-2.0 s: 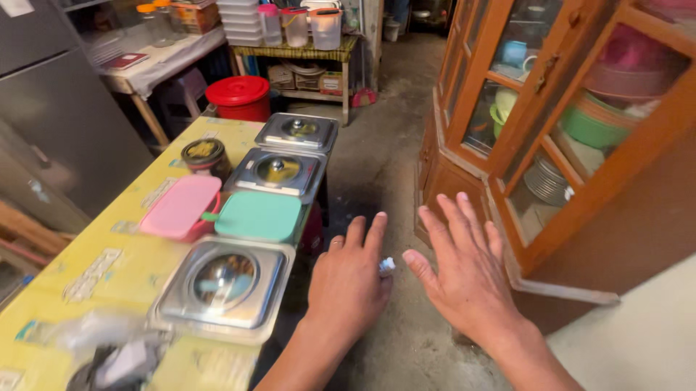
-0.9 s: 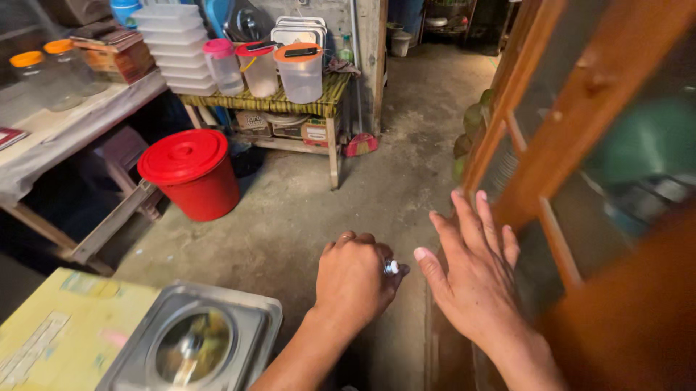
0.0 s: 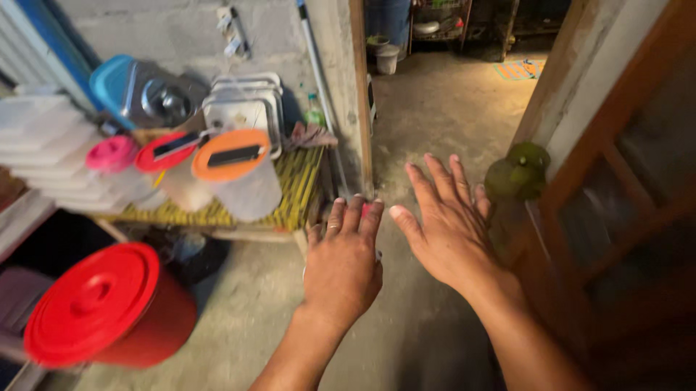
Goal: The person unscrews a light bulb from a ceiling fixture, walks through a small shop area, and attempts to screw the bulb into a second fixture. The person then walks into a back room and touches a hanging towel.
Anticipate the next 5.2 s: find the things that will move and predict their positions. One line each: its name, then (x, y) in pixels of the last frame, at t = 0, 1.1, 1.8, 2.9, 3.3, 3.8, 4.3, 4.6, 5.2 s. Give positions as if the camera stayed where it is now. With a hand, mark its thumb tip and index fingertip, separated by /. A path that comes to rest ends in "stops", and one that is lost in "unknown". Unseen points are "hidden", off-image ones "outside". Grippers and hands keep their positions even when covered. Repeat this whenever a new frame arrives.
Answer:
white light bulb: (377, 256) (428, 49) (421, 5) outside outside outside outside outside outside
left hand: (367, 254)/(375, 200) (425, 51)/(427, 25) (418, 7)/outside outside outside outside outside outside outside
right hand: (397, 211)/(415, 166) (447, 41)/(453, 25) outside outside outside outside outside outside outside

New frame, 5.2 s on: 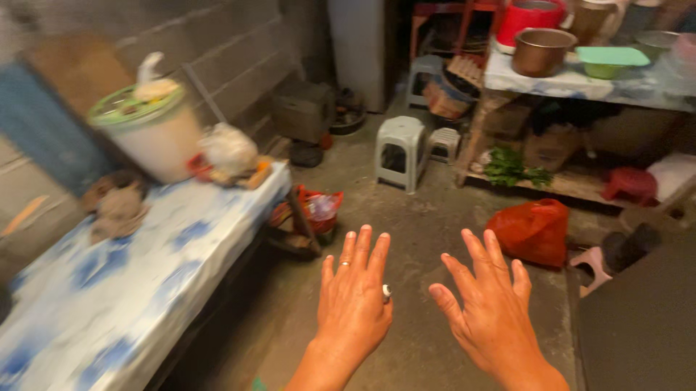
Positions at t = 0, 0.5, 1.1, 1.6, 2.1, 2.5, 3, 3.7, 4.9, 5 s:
white light bulb: (386, 292) (446, 184) (444, 112) (452, 89) (456, 65) (438, 53) (419, 32) (420, 28) (437, 38) (435, 36)
left hand: (382, 293)/(381, 235) (441, 188)/(441, 141) (441, 119)/(444, 80) (450, 96)/(458, 61) (454, 72)/(460, 39) (438, 60)/(440, 30) (419, 37)/(422, 10) (417, 33)/(421, 7) (435, 43)/(440, 20) (433, 41)/(438, 18)
right hand: (433, 291)/(448, 258) (483, 175)/(490, 154) (466, 110)/(476, 94) (474, 83)/(486, 70) (475, 57)/(484, 45) (461, 49)/(469, 40) (440, 29)/(448, 19) (431, 30)/(436, 19) (447, 36)/(453, 26) (444, 34)/(451, 26)

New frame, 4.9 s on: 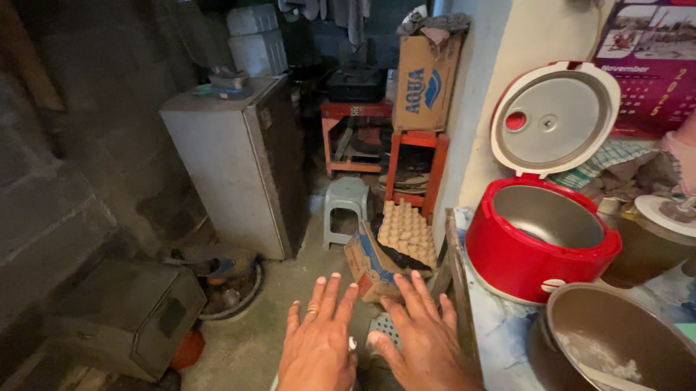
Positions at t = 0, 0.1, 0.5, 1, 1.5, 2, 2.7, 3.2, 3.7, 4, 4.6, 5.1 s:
white light bulb: (351, 343) (344, 340) (276, 329) (237, 337) (248, 341) (253, 324) (284, 318) (245, 295) (180, 231) (182, 212) (241, 191) (257, 165)
left hand: (346, 357)/(353, 282) (341, 352)/(346, 279) (272, 334)/(283, 268) (232, 349)/(251, 280) (243, 348)/(260, 285) (248, 313)/(260, 263) (283, 325)/(289, 258) (241, 299)/(254, 243) (181, 234)/(193, 184) (184, 213)/(191, 166) (244, 191)/(252, 156) (257, 164)/(267, 135)
right hand: (376, 339)/(386, 294) (369, 332)/(381, 291) (302, 324)/(322, 283) (255, 342)/(282, 307) (268, 337)/(294, 287) (279, 318)/(306, 271) (311, 308)/(332, 272) (268, 286)/(290, 250) (225, 235)/(248, 206) (216, 216)/(233, 183) (270, 194)/(288, 166) (282, 168)/(299, 146)

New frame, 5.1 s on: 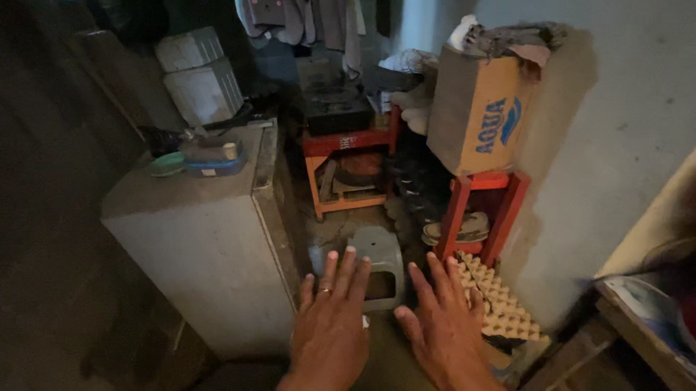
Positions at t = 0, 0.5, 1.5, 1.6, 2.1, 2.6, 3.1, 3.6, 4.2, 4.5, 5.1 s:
white light bulb: (365, 321) (331, 284) (372, 196) (374, 192) (357, 166) (344, 127) (333, 111) (317, 119) (325, 116) (321, 109) (330, 57)
left hand: (362, 319)/(361, 258) (332, 289)/(332, 229) (374, 193)/(369, 158) (374, 189)/(369, 156) (355, 167)/(352, 129) (344, 125)/(341, 98) (341, 110)/(332, 83) (318, 102)/(315, 85) (326, 102)/(322, 86) (321, 100)/(317, 76) (328, 58)/(329, 20)
right hand: (400, 308)/(413, 261) (371, 273)/(387, 239) (394, 185)/(399, 159) (393, 182)/(399, 157) (382, 156)/(387, 127) (368, 130)/(372, 105) (347, 111)/(351, 84) (331, 109)/(335, 86) (338, 107)/(341, 85) (334, 101)/(339, 81) (347, 52)/(352, 25)

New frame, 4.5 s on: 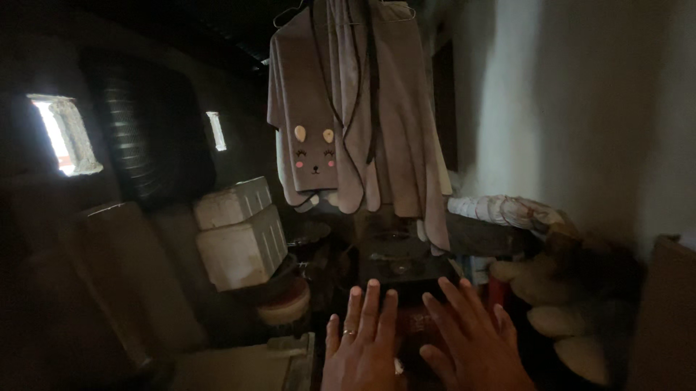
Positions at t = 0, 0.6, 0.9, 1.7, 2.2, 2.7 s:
white light bulb: (398, 367) (416, 267) (416, 256) (410, 254) (407, 234) (415, 15)
left hand: (398, 347)/(389, 294) (411, 266)/(413, 206) (417, 260)/(409, 200) (412, 262)/(406, 198) (405, 235)/(406, 187) (413, 15)/outside
right hand: (424, 345)/(429, 297) (444, 254)/(452, 208) (445, 248)/(450, 203) (442, 244)/(446, 199) (437, 218)/(439, 179) (418, 18)/outside

